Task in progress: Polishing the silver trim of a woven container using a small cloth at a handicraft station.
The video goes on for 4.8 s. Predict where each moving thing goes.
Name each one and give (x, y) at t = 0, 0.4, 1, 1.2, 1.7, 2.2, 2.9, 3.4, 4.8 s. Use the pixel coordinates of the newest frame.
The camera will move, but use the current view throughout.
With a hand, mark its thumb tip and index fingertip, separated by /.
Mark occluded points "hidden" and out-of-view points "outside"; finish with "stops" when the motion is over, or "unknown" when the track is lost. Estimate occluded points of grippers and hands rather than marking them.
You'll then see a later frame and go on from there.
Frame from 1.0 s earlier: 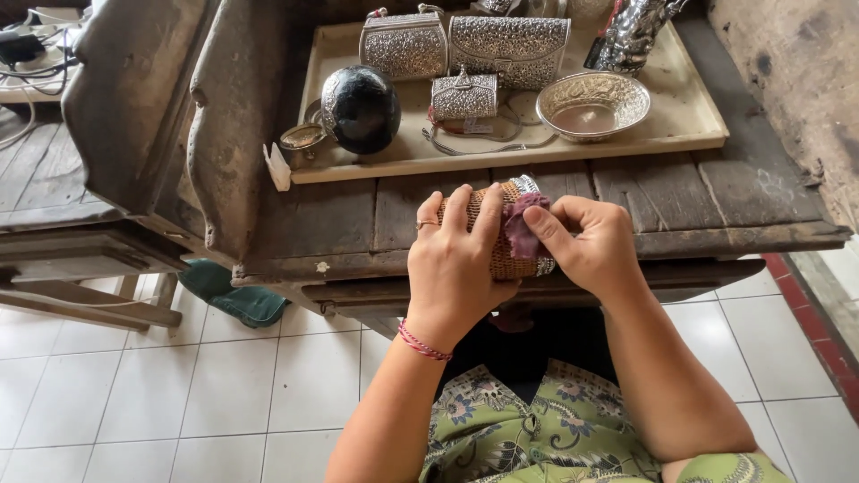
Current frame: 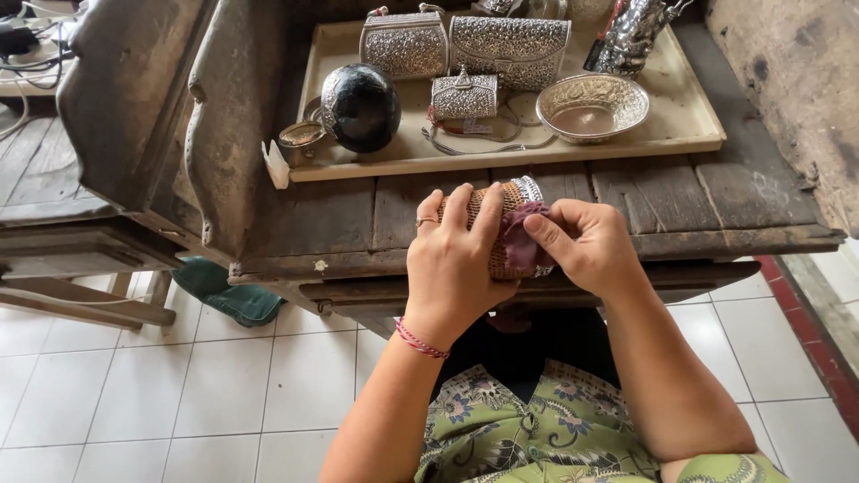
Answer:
small maroon cloth: (523, 235) (530, 258) (524, 256) (528, 280) (530, 280) (531, 284) (543, 274) (530, 281) (539, 243)
left hand: (504, 285)/(496, 186) (507, 282)/(497, 185) (505, 284)/(495, 186) (504, 287)/(497, 186) (505, 288)/(495, 182) (512, 288)/(493, 185) (505, 286)/(496, 185) (515, 290)/(490, 182) (519, 295)/(504, 194)
right hand: (535, 223)/(543, 245) (532, 249)/(543, 251) (528, 243)/(543, 258) (521, 275)/(528, 264) (519, 273)/(529, 264) (525, 279)/(529, 263) (541, 262)/(541, 261) (533, 276)/(530, 257) (543, 233)/(559, 262)

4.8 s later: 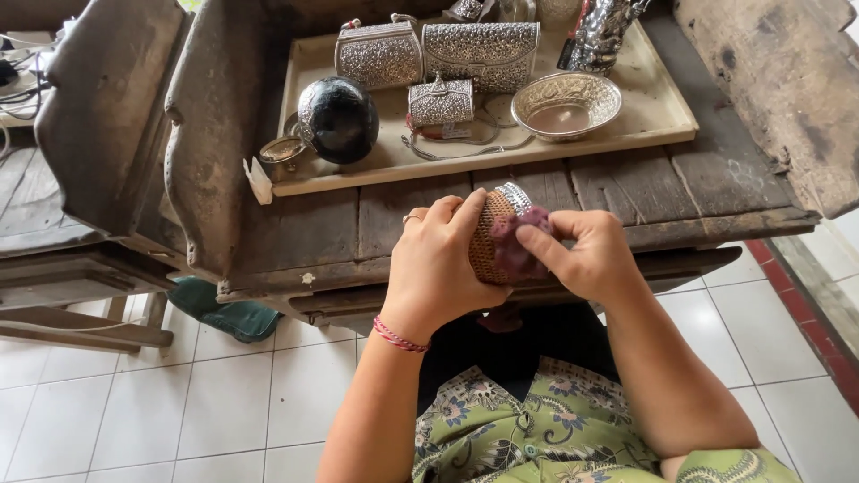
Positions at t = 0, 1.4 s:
small maroon cloth: (518, 241) (533, 272)
right hand: (522, 231)/(539, 259) (525, 274)/(526, 260)

